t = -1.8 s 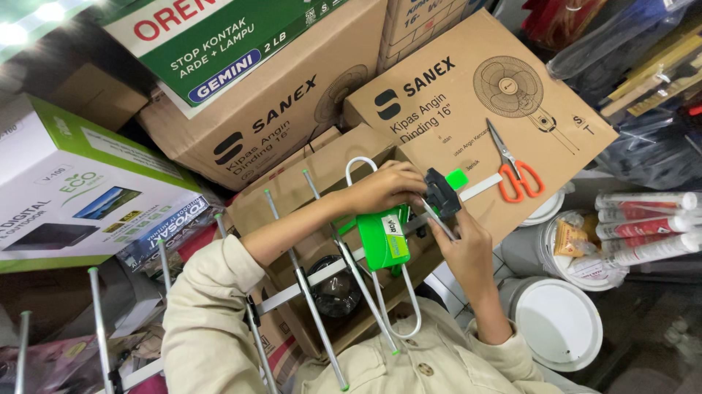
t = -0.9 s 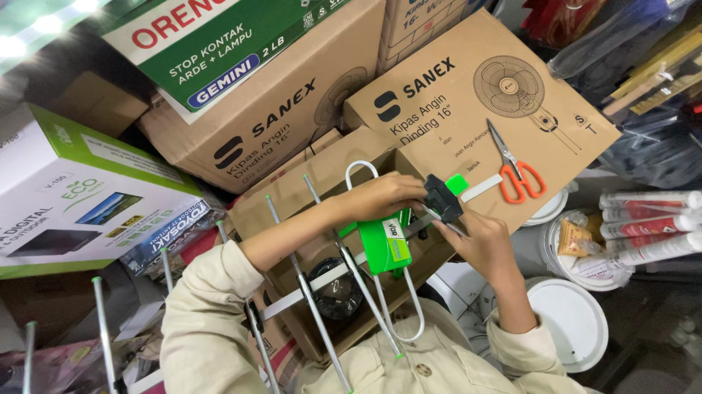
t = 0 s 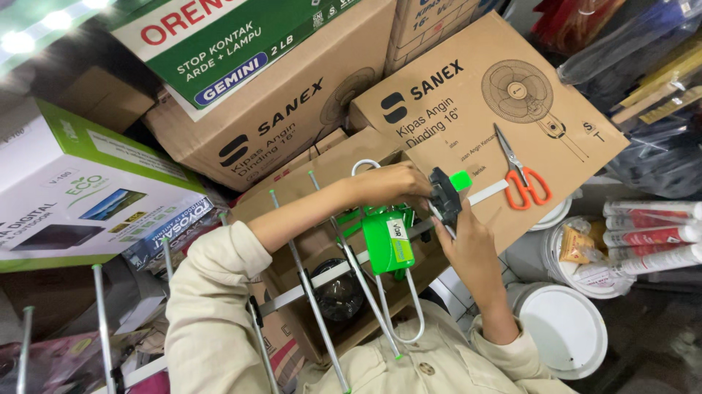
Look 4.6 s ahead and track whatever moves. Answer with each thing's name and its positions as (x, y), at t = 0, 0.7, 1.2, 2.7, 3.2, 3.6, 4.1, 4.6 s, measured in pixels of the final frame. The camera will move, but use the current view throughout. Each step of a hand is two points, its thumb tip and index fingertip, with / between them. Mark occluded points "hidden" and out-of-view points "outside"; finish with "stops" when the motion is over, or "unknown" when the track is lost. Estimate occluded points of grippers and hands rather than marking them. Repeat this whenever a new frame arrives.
left hand: (422, 211)/(424, 202) (418, 194)/(426, 182) (399, 182)/(393, 176) (377, 181)/(369, 179) (375, 182)/(368, 180) (399, 253)/(394, 229) stops
right hand: (435, 220)/(460, 197) (451, 238)/(471, 218) (456, 242)/(463, 247) (412, 253)/(399, 245) (407, 247)/(393, 241) (406, 248)/(389, 244) stops

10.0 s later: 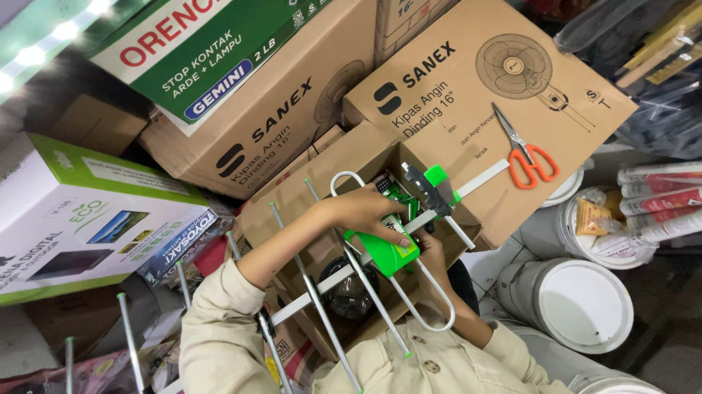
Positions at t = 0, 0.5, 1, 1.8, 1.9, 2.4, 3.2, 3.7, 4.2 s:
right hand: (403, 245)/(398, 235) (402, 243)/(395, 241) (410, 243)/(389, 239) (404, 250)/(386, 249) (404, 250)/(387, 250) (405, 247)/(390, 247) (407, 253)/(393, 252) stops

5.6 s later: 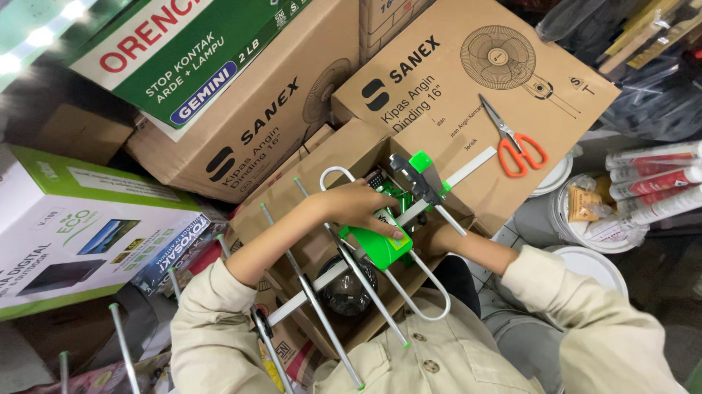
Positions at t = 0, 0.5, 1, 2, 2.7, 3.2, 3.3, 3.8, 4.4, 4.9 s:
short aluminium rod: hidden hidden hidden hidden hidden (493, 251) (493, 254) (436, 209) (433, 202) (437, 202)
green plastic bracket: hidden hidden (448, 226) hidden hidden hidden hidden hidden (440, 240) (440, 240)
left hand: (396, 240)/(395, 210) (395, 237)/(393, 211) (393, 236)/(393, 207) (394, 236)/(392, 208) (391, 237)/(391, 205) (397, 237)/(391, 214) (400, 241)/(394, 210) (394, 183)/(400, 171) (391, 161)/(403, 162) (395, 173)/(412, 157)
right hand: (416, 250)/(412, 246) (410, 249)/(402, 239) (458, 244)/(444, 231) (409, 227)/(404, 219) (426, 228)/(425, 218) (501, 268)/(479, 254) (502, 267)/(478, 256) (433, 213)/(443, 200) (417, 202)/(435, 159) (422, 198)/(436, 170)

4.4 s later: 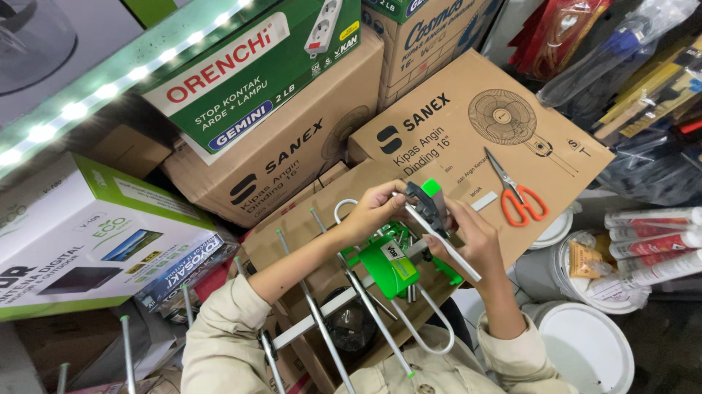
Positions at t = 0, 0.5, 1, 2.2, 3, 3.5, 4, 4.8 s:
short aluminium rod: (438, 236) (441, 237) (439, 239) (436, 235) (444, 233) (447, 227) (440, 227) (450, 226)
left hand: (401, 197)/(412, 199) (404, 208)/(420, 196) (408, 219)/(420, 200) (405, 193)/(424, 203) (406, 199)/(424, 208) (404, 201)/(425, 204) (403, 192)/(421, 204) (428, 186)/(438, 197)
right hand: (423, 234)/(442, 197) (428, 231)/(442, 207) (430, 231)/(443, 203) (433, 237)/(446, 203) (448, 233)/(456, 200) (459, 222)/(455, 194) (449, 232)/(450, 199) (451, 234)/(464, 200)

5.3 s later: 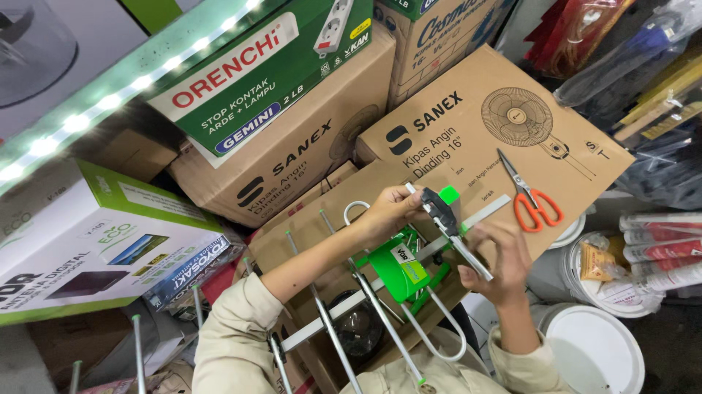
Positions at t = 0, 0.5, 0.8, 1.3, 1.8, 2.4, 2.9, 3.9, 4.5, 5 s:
short aluminium rod: (449, 231) (444, 227) (445, 228) (443, 225) (443, 229) (443, 225) (441, 228) (429, 231) (428, 227) (442, 229)
left hand: (418, 194)/(435, 199) (430, 218)/(438, 206) (427, 212)/(436, 205) (427, 214)/(434, 206) (429, 217)/(438, 208) (431, 218)/(439, 211) (432, 219)/(439, 211) (409, 216)/(416, 216) (411, 212)/(420, 210) (426, 213)/(434, 205)
right hand: (455, 257)/(483, 225) (464, 249)/(472, 258) (463, 248)/(469, 259) (460, 254)/(469, 262) (462, 258)/(466, 260) (461, 249)/(472, 267) (459, 252)/(460, 258) (426, 268)/(418, 258) (420, 266)/(417, 249) (419, 262)/(418, 244)

